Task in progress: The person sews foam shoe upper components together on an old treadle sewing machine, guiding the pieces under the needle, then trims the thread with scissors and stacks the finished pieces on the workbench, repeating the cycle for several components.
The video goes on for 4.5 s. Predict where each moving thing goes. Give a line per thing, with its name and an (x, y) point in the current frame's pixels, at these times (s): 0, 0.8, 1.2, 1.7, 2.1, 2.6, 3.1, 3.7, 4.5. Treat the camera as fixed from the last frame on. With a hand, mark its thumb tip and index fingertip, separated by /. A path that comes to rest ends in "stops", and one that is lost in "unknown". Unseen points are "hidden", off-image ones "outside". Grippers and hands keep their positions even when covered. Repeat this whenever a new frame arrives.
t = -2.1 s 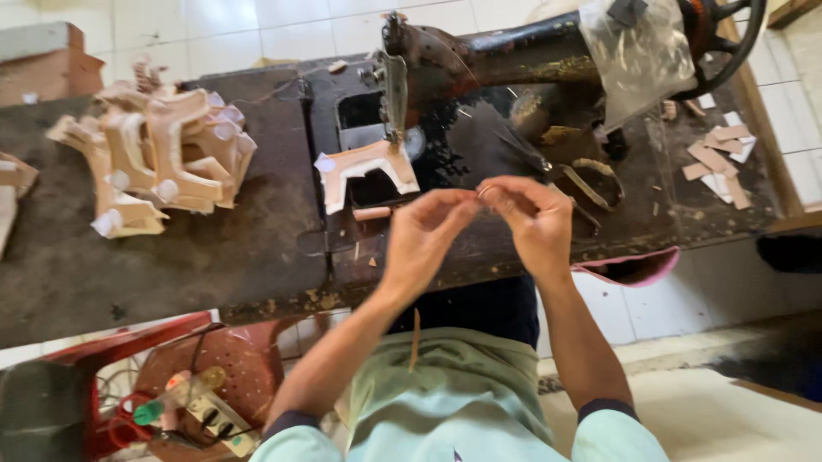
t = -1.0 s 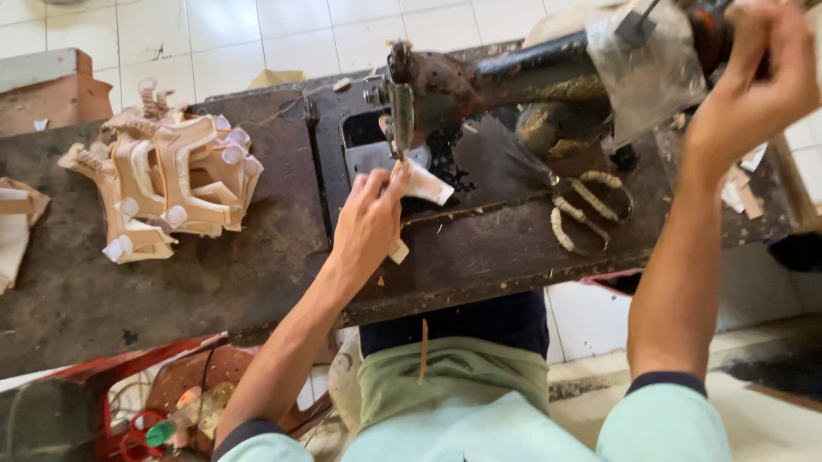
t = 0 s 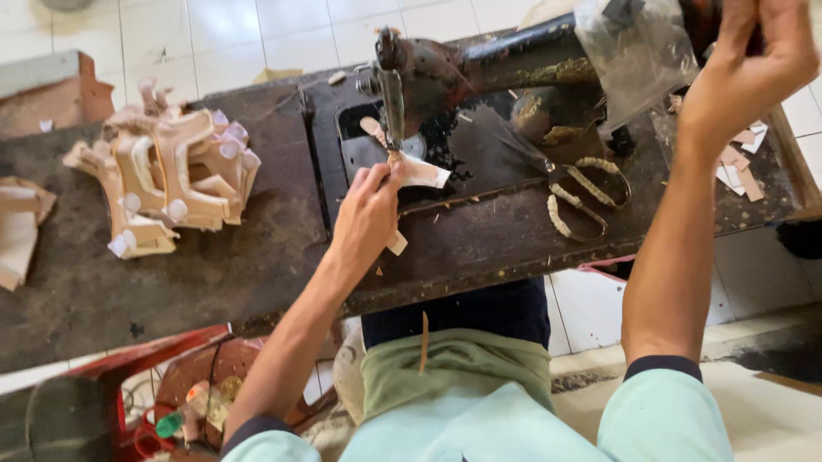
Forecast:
beige foam shoe upper with white velcro dot: (405, 172) (400, 178) (400, 179) (403, 180) (381, 168) (376, 165) (374, 164) (377, 162) (383, 162)
large scissors with wrapped handles: (555, 173) (555, 173) (555, 173) (555, 173) (559, 177) (499, 211) (452, 204) (489, 193) (482, 178)
left hand: (392, 193)/(401, 163) (393, 202)/(396, 174) (393, 206)/(395, 180) (391, 207)/(395, 179) (359, 185)/(374, 171) (361, 189)/(378, 171) (356, 185)/(375, 166) (358, 179)/(375, 167) (383, 174)/(377, 159)
right hand: outside (419, 159)/(421, 153) (407, 160)/(432, 161) (417, 162)/(443, 161) (560, 214)/(570, 179) (502, 227)/(499, 225) (454, 186)/(452, 231) (483, 205)/(494, 196) (468, 207)/(493, 182)

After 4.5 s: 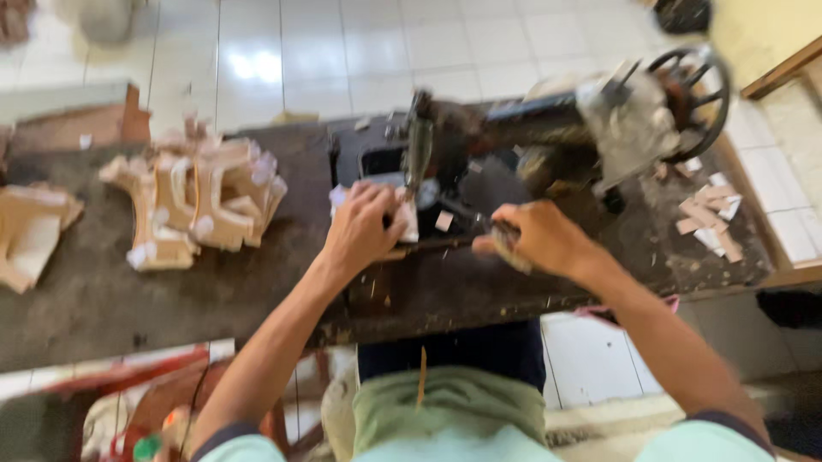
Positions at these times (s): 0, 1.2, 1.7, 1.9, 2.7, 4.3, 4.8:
beige foam shoe upper with white velcro dot: (398, 203) (368, 194) (377, 196) (404, 213) (415, 218) stops
large scissors with wrapped handles: (488, 225) (479, 199) (493, 212) (537, 209) (544, 212) stops
small beige square tab: (444, 221) (444, 221) (444, 221) (444, 221) (458, 197) (415, 203) hidden
left hand: (396, 214)/(392, 200) (397, 211)/(386, 205) (399, 215)/(388, 188) (404, 218)/(396, 205) (409, 219)/(410, 204) (400, 235)/(413, 207) (398, 225)/(412, 199)
right hand: (475, 250)/(497, 229) (473, 220)/(481, 200) (496, 237)/(504, 211) (547, 235)/(551, 201) (458, 203)/(457, 190) (430, 208)/(452, 208) (717, 95)/(708, 99)

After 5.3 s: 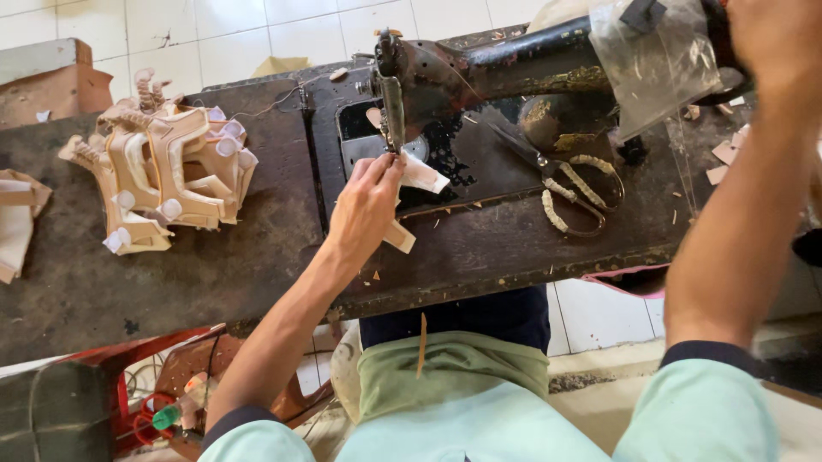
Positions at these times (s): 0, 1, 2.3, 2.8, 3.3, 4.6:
black spoked sewing machine handwheel: (738, 26) (734, 57) stops
left hand: (389, 187)/(399, 157) (375, 192)/(392, 162) (385, 180)/(393, 162) (385, 179)/(392, 163) (390, 171)/(380, 168) (385, 159)/(379, 150)
right hand: outside/(766, 1) (424, 60)/(406, 33) (427, 173)/(432, 163) (428, 171)/(431, 159) (420, 126)/(430, 131) (428, 192)/(432, 169)

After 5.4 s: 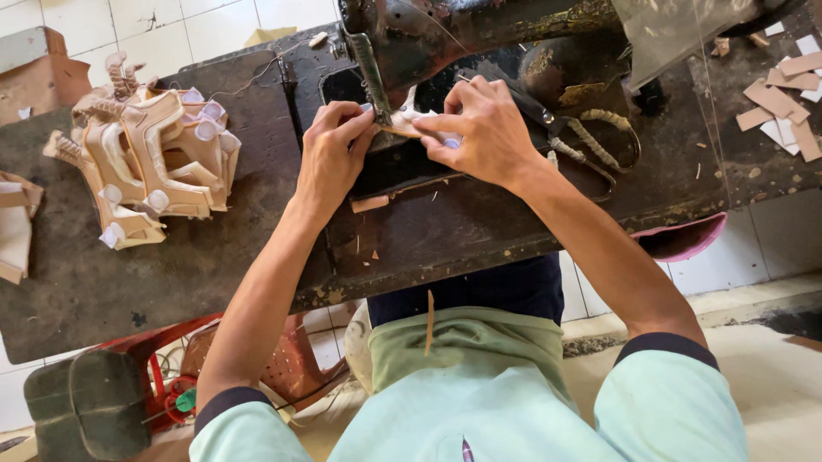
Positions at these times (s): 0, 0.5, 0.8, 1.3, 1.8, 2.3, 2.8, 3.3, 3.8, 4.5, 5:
beige foam shoe upper with white velcro dot: (408, 122) (411, 114) (419, 115) (382, 126) (387, 120) (389, 117) (386, 121) (387, 130) (381, 123) (381, 118) (346, 99)
black spoked sewing machine handwheel: (767, 5) (767, 5) (767, 5) (767, 5) outside outside outside stops
left hand: (374, 128)/(373, 109) (375, 126)/(373, 109) (376, 126)/(371, 110) (394, 148)/(368, 125) (395, 149)/(388, 131) (396, 148)/(389, 134) (392, 150)/(370, 102) (393, 149)/(370, 105) (396, 140)/(371, 105) (401, 133)/(364, 100) (378, 159)/(389, 127)
right hand: (429, 142)/(421, 125) (424, 119)/(421, 101) (404, 47)/outside (413, 68)/(400, 57) unknown

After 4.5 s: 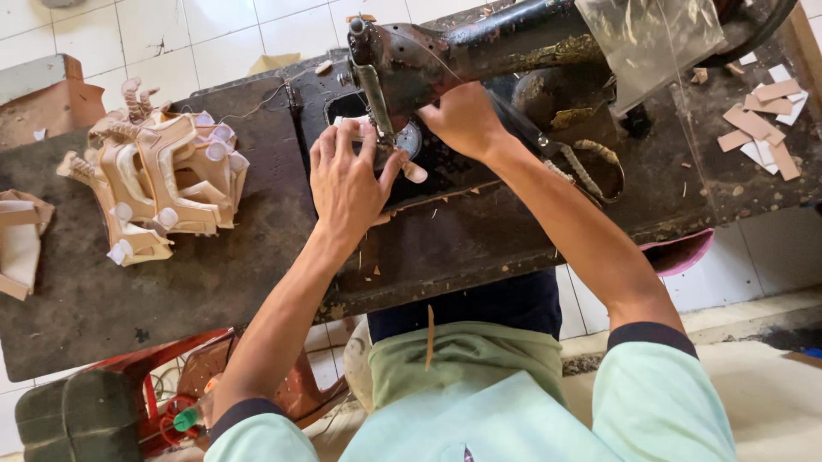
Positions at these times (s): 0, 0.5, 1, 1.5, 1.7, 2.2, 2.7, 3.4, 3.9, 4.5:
beige foam shoe upper with white velcro dot: (383, 141) (350, 124) (349, 127) (341, 121) (339, 120) (339, 119) (340, 120) (389, 164) (393, 167) (391, 159)
left hand: (401, 155)/(367, 124) (379, 179)/(391, 150) (375, 187)/(392, 151) (369, 155)/(364, 140) (367, 162)/(366, 146) (369, 158)/(368, 144) (371, 158)/(369, 145) (406, 165)/(378, 155) (410, 173)/(382, 153) (413, 174)/(381, 154)
right hand: (419, 107)/(436, 121) (398, 90)/(390, 43) (425, 142)/(418, 135) (424, 138)/(418, 129) (420, 136)/(416, 127) (420, 132)/(415, 124) (419, 132)/(413, 125) (410, 86)/(404, 68) (425, 116)/(421, 111) (455, 149)/(434, 125)

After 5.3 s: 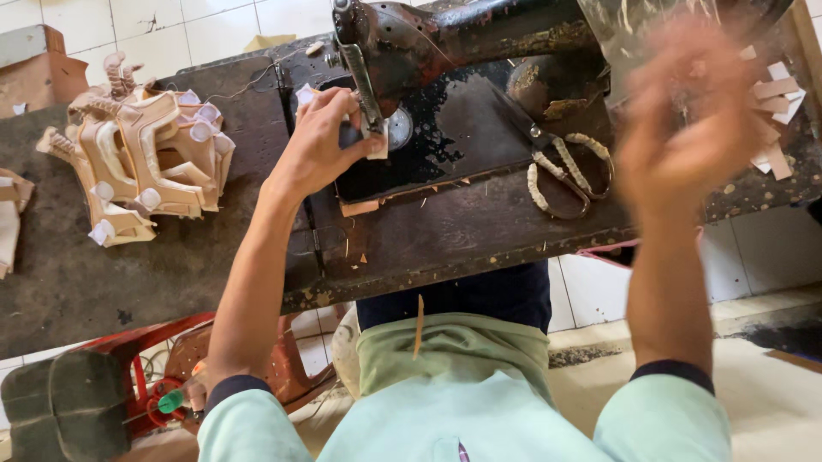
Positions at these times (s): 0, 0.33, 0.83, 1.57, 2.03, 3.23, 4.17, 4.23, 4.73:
beige foam shoe upper with white velcro dot: (349, 118) (343, 102) (330, 84) stops
black spoked sewing machine handwheel: (742, 10) hidden hidden hidden outside outside outside outside outside
beige foam shoe upper with white lining: (10, 218) (10, 218) outside (296, 187) (396, 200) (412, 167) (418, 154) (418, 155) (416, 143)
left hand: (373, 146)/(352, 123) (370, 136)/(361, 86) outside (326, 207)/(295, 184) (386, 217)/(381, 206) (381, 191)/(379, 176) (385, 174)/(384, 162) (385, 175)/(383, 161) (379, 165)/(381, 153)

